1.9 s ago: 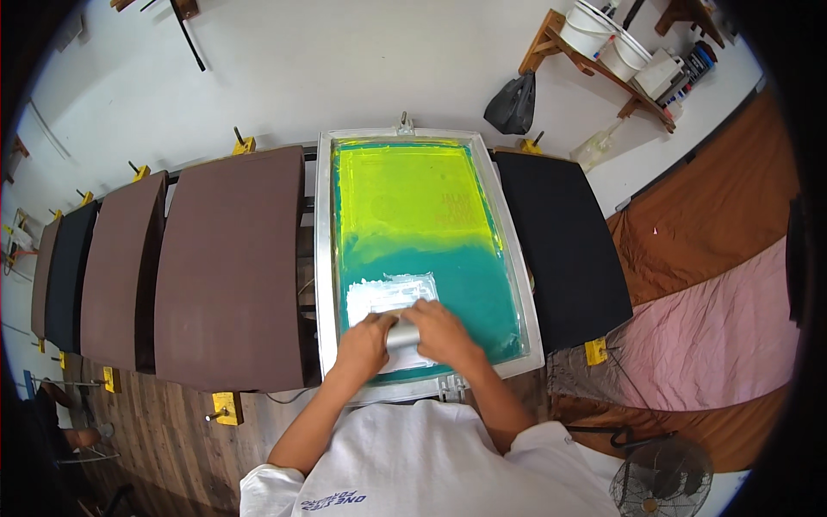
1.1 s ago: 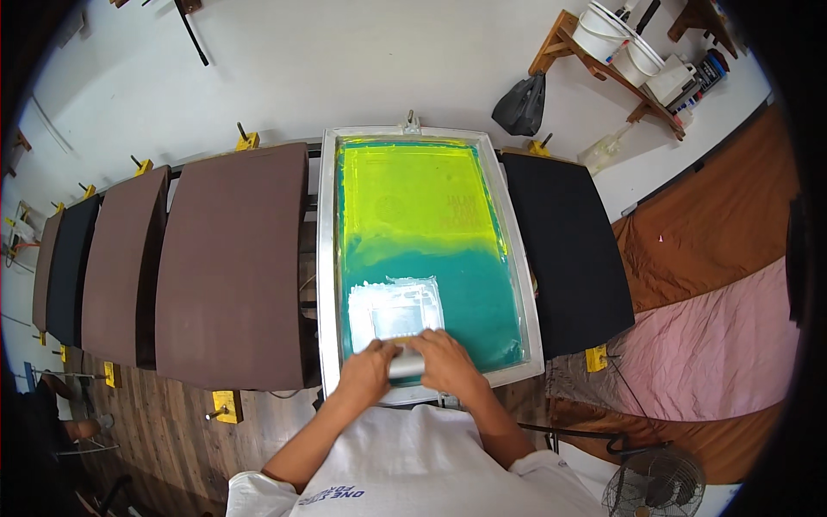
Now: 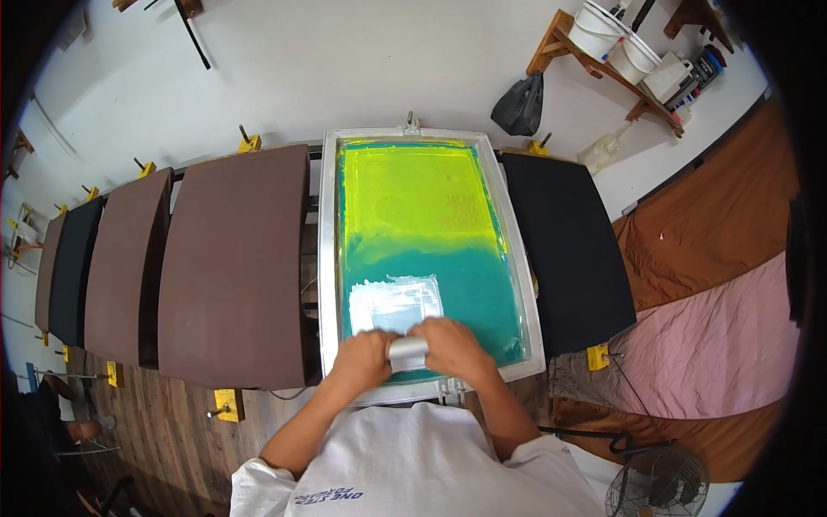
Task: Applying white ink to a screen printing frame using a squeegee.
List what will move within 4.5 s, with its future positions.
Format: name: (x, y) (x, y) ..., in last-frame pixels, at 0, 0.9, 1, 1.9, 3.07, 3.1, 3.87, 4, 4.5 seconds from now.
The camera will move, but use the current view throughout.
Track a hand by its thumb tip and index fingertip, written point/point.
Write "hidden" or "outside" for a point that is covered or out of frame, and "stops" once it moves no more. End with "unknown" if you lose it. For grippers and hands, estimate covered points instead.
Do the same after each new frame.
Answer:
metal-handled squeegee: (407, 349) (398, 323) (400, 323) (404, 341) (405, 370) (404, 369) (404, 368) (402, 348) (396, 352)
left hand: (384, 362)/(400, 343) (375, 335)/(392, 313) (376, 336)/(393, 314) (376, 359)/(395, 332) (381, 377)/(400, 354) (381, 380)/(401, 357) (381, 378)/(401, 356) (380, 359)/(399, 338) (376, 362)/(391, 341)
right hand: (432, 352)/(414, 340) (424, 326)/(406, 311) (424, 329)/(406, 313) (428, 350)/(410, 330) (427, 371)/(407, 350) (428, 374)/(408, 354) (429, 376)/(409, 354) (428, 358)/(412, 340) (418, 359)/(406, 342)

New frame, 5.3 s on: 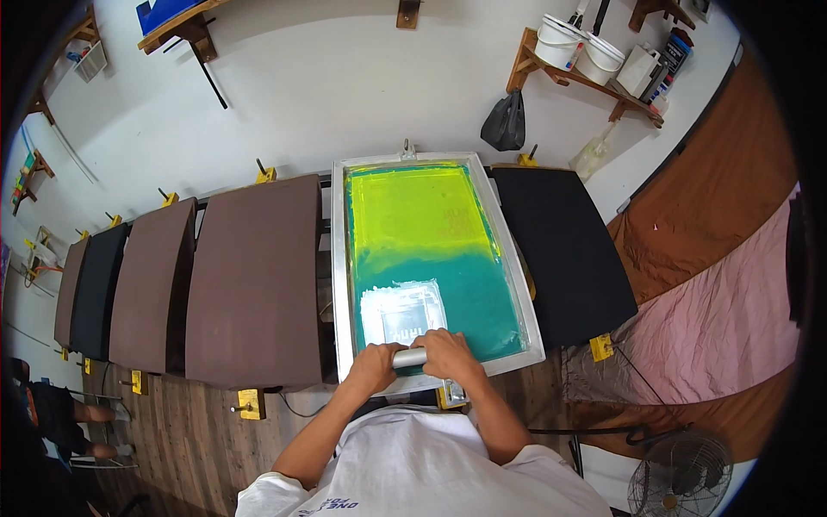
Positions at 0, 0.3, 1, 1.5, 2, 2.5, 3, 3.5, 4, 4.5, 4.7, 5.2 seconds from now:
metal-handled squeegee: (410, 357) (400, 312) (414, 365) stops
left hand: (389, 366)/(403, 349) (381, 323)/(395, 309) (392, 377)/(405, 356) (400, 382)/(407, 357) (396, 379)/(404, 354) (399, 374)/(406, 351) (399, 379)/(406, 354) (394, 380)/(402, 356) (416, 377)/(402, 353) stops
right hand: (430, 360)/(417, 347) (421, 318)/(409, 306) (436, 376)/(420, 352) (464, 394)/(465, 395) (459, 397)/(461, 394) (463, 392)/(477, 383) (466, 395)/(476, 397) (456, 401)/(464, 404) stops

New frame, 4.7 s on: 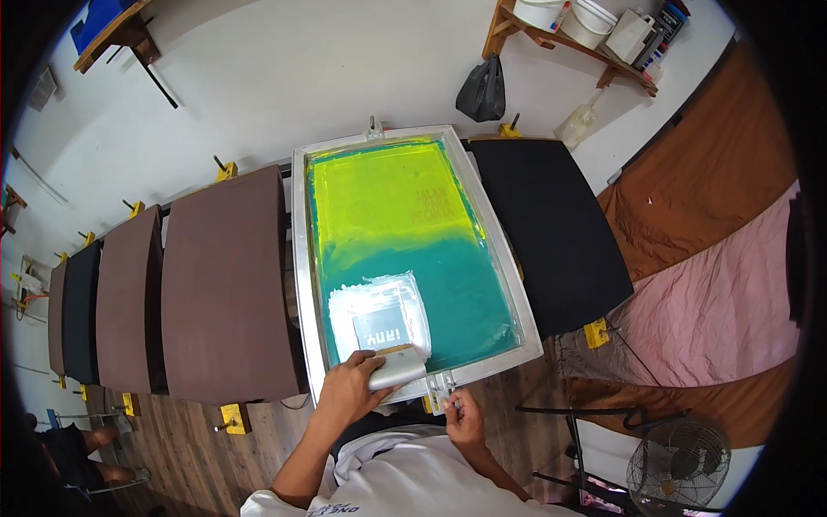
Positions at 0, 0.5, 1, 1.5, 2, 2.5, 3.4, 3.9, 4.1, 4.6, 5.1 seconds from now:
metal-handled squeegee: (392, 367) (393, 365) (393, 364) (395, 367) (390, 368) (354, 312) (387, 306) (388, 337) (380, 321) (376, 342) (389, 357)
left hand: (392, 387)/(379, 361) (391, 387)/(378, 361) (392, 384)/(381, 360) (391, 390)/(384, 361) (373, 381)/(386, 358) (338, 323)/(351, 306) (369, 318)/(383, 303) (372, 349)/(384, 332) (366, 333)/(379, 313) (356, 361)/(368, 333) (367, 377)/(384, 347)
right hand: (444, 402)/(450, 404) (446, 400)/(450, 403) (444, 400)/(450, 400) (449, 398)/(458, 397) (414, 371)/(398, 352) (380, 312)/(371, 304) (412, 310)/(400, 301) (414, 338)/(403, 330) (406, 324)/(396, 311) (400, 349)/(382, 333) (412, 367)/(394, 350)

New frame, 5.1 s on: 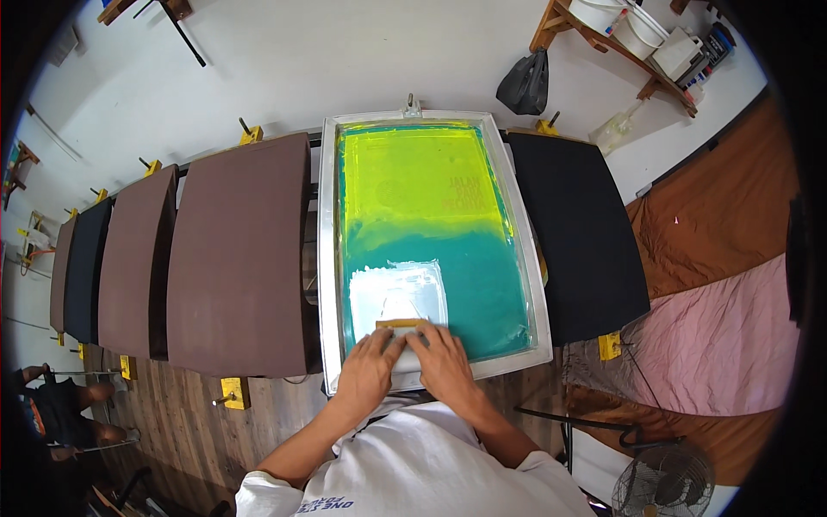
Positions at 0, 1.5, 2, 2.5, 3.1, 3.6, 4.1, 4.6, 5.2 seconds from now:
metal-handled squeegee: (404, 346) (403, 316) (410, 367) (406, 334) (401, 299) (408, 364) (395, 314) (398, 312) (400, 353)
left hand: (380, 365)/(401, 335) (381, 332)/(397, 308) (385, 380)/(402, 352) (382, 350)/(398, 326) (380, 310)/(394, 294) (380, 375)/(400, 351) (372, 325)/(389, 306) (376, 326)/(391, 306) (374, 370)/(393, 340)
right hand: (427, 359)/(411, 340) (429, 319)/(411, 304) (435, 367)/(418, 353) (432, 342)/(415, 324) (427, 305)/(412, 293) (432, 363)/(415, 349) (421, 315)/(406, 301) (424, 313)/(411, 304) (427, 355)/(409, 341)

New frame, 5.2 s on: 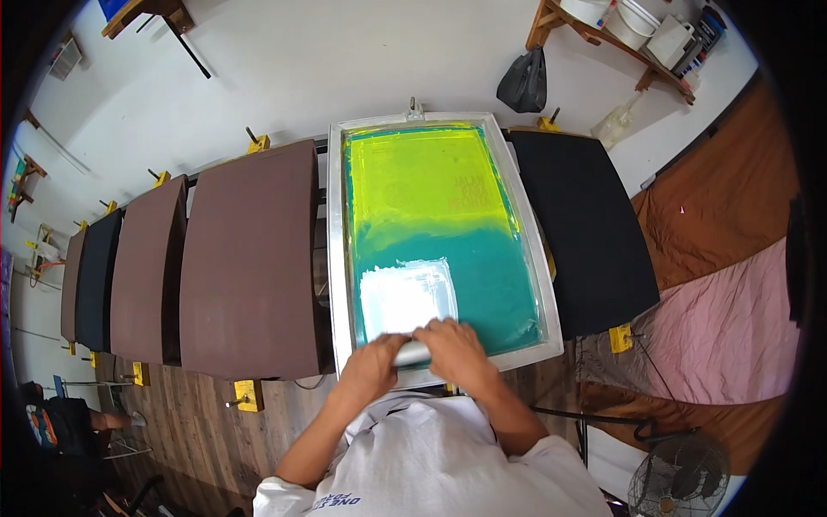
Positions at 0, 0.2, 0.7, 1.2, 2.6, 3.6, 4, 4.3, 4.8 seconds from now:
metal-handled squeegee: (412, 350) (402, 297) (415, 364) (410, 320) (413, 334) (419, 356) (420, 364) (411, 316) (417, 362)
left hand: (387, 367)/(405, 337) (382, 312)/(398, 292) (390, 379)/(405, 351) (386, 340)/(401, 312) (393, 358)/(404, 328) (395, 379)/(409, 346) (400, 388)/(410, 356) (387, 328)/(398, 308) (398, 381)/(407, 354)
right hand: (438, 352)/(420, 338) (427, 299)/(415, 288) (436, 362)/(421, 350) (430, 334)/(413, 311) (437, 350)/(417, 326) (441, 370)/(421, 346) (445, 380)/(423, 355) (434, 319)/(412, 302) (443, 373)/(421, 355)

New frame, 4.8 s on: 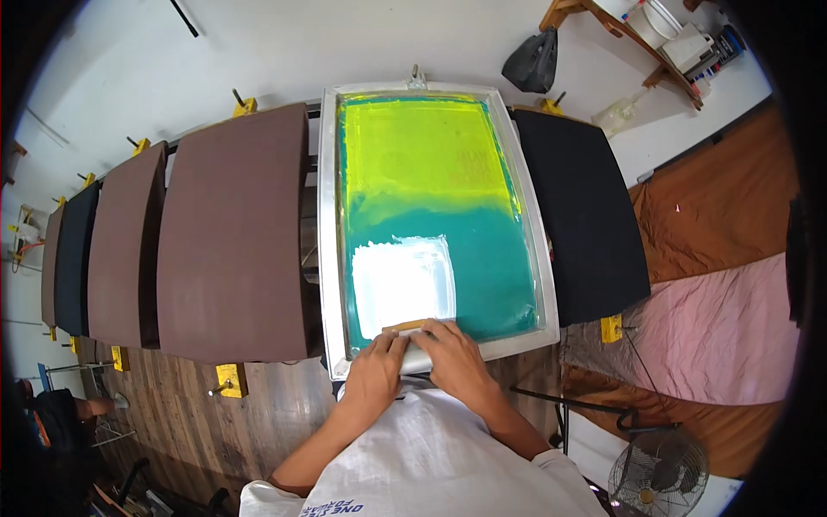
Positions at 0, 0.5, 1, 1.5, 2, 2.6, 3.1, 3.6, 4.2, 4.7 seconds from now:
metal-handled squeegee: (412, 346) (410, 283) (415, 316) (408, 320) (405, 292) (423, 303) (415, 271) (416, 345) (415, 347) (411, 313)
left hand: (391, 366)/(402, 338) (384, 294)/(397, 277) (392, 328)/(401, 313) (383, 332)/(403, 310) (382, 301)/(396, 285) (402, 305)/(410, 291) (390, 282)/(401, 271) (391, 349)/(403, 332) (391, 357)/(406, 334) (385, 329)/(402, 306)
right hand: (438, 358)/(416, 338) (436, 289)/(412, 273) (440, 320)/(419, 305) (432, 327)/(412, 305) (428, 295)/(411, 281) (441, 307)/(421, 284) (436, 283)/(418, 264) (438, 345)/(416, 324) (437, 350)/(422, 332) (436, 324)/(417, 302)

